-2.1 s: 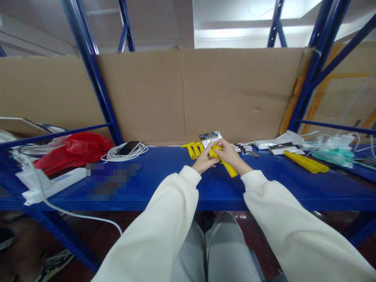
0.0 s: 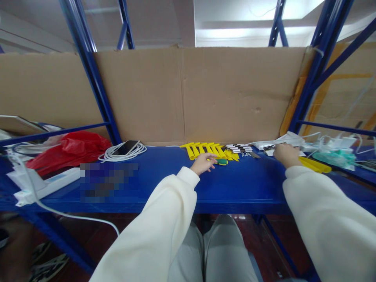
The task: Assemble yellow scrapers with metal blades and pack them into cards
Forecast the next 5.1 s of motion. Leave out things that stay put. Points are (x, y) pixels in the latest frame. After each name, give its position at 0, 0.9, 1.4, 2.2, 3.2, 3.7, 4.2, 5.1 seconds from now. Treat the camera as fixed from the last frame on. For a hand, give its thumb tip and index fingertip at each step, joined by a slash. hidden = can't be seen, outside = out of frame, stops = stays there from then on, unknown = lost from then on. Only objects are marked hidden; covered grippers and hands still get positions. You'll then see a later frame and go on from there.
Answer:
yellow scraper with packaging card: (298, 159) (291, 159) stops
yellow T-shaped scraper handle: (190, 151) (186, 150) (189, 149) (215, 148) (209, 153) (209, 152) (206, 156) (207, 158)
left hand: (213, 161)/(217, 157) (189, 159)/(188, 155) (191, 153)/(187, 151) (209, 158)/(210, 153) (204, 158)/(211, 148) (204, 158)/(211, 148) (205, 161)/(210, 150) (206, 162)/(211, 152)
right hand: (277, 149)/(275, 150) (233, 152)/(228, 152) (233, 153)/(228, 153) (233, 139)/(234, 144) (217, 151)/(222, 156) (218, 152)/(222, 156) (250, 151)/(248, 151) (254, 152)/(256, 152)

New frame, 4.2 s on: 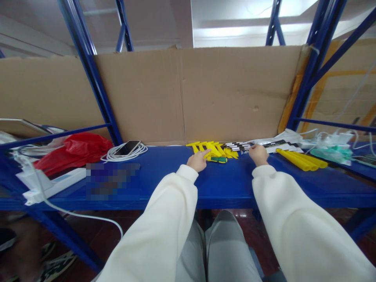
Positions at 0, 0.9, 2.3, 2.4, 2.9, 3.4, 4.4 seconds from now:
metal scraper blade: hidden (254, 153) (214, 147) (214, 147) (216, 148) (218, 149) (215, 151)
right hand: (249, 149)/(247, 149) (252, 150)/(254, 150) (220, 152)/(222, 154) (220, 153)/(222, 154) (218, 152)/(221, 153) (217, 154)/(223, 155) (222, 147)/(226, 149)

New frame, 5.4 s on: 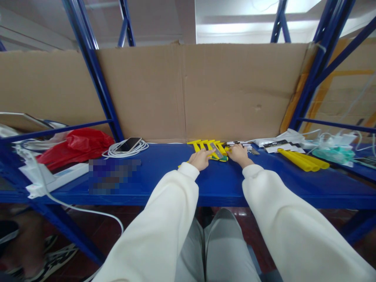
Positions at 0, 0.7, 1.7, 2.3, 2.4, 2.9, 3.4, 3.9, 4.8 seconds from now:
yellow blade clamp plate: hidden hidden (231, 148) (232, 145) (231, 145) (228, 149) (228, 150) (223, 146) (216, 152)
right hand: (227, 150)/(228, 151) (228, 150)/(227, 150) (234, 146)/(231, 146) (232, 142)/(231, 138) (231, 143)/(230, 139) (228, 148)/(226, 149) (230, 152)/(229, 155) (220, 140)/(225, 146) (211, 148)/(220, 152)

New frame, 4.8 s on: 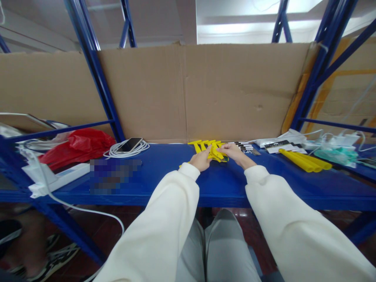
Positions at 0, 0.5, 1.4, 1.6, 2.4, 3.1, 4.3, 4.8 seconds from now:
yellow blade clamp plate: (217, 152) (217, 153) (218, 153) (218, 154) (219, 158) (220, 161) stops
left hand: (210, 159)/(211, 145) (210, 159)/(210, 145) (209, 158)/(214, 150) (210, 158)/(214, 150) (211, 161)/(217, 153) (212, 164)/(217, 157) stops
right hand: (212, 148)/(220, 152) (212, 149)/(221, 152) (213, 147)/(220, 146) (227, 143)/(227, 143) (245, 153)/(243, 151) unknown

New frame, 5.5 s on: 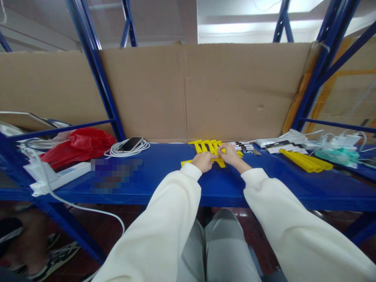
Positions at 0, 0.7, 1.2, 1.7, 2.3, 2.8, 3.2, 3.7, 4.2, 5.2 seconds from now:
yellow T-shaped scraper handle: (210, 161) (210, 161) (210, 161) (210, 161) (211, 160) (211, 159) (209, 155) (209, 155) (204, 146) (202, 165)
yellow blade clamp plate: (221, 161) (221, 163) (221, 162) (221, 162) (221, 163) (223, 158) (218, 152) (216, 153) (208, 138) (206, 147)
left hand: (211, 161)/(218, 157) (212, 161)/(219, 158) (212, 161)/(219, 158) (212, 160)/(219, 157) (212, 160)/(219, 158) (212, 159)/(220, 154) (209, 155)/(215, 148) (208, 156)/(212, 146) (205, 144)/(206, 134) (209, 153)/(208, 151)
right hand: (217, 151)/(216, 152) (219, 151)/(217, 153) (220, 151)/(219, 153) (219, 151)/(216, 154) (219, 151)/(218, 153) (219, 146)/(221, 142) (211, 149)/(213, 150) (209, 150)/(213, 154) (250, 151)/(247, 148) (247, 154)/(245, 152)

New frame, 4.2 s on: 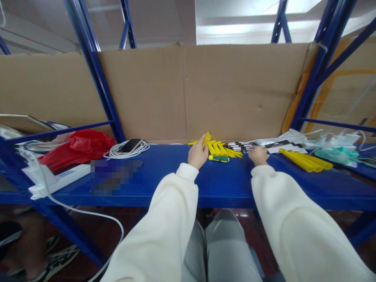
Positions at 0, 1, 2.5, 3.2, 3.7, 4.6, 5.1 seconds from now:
yellow T-shaped scraper handle: (203, 146) (202, 166) stops
yellow blade clamp plate: (207, 139) (206, 148) (210, 148) stops
left hand: (205, 145)/(206, 135) (209, 154)/(208, 151) (213, 154)/(213, 152) (214, 155)/(214, 153) (213, 155)/(213, 152) stops
right hand: (249, 151)/(247, 148) (247, 154)/(245, 152) (212, 150)/(217, 152) (212, 151)/(218, 153) (212, 149)/(217, 152) (213, 147)/(218, 146) (214, 146)/(218, 145)

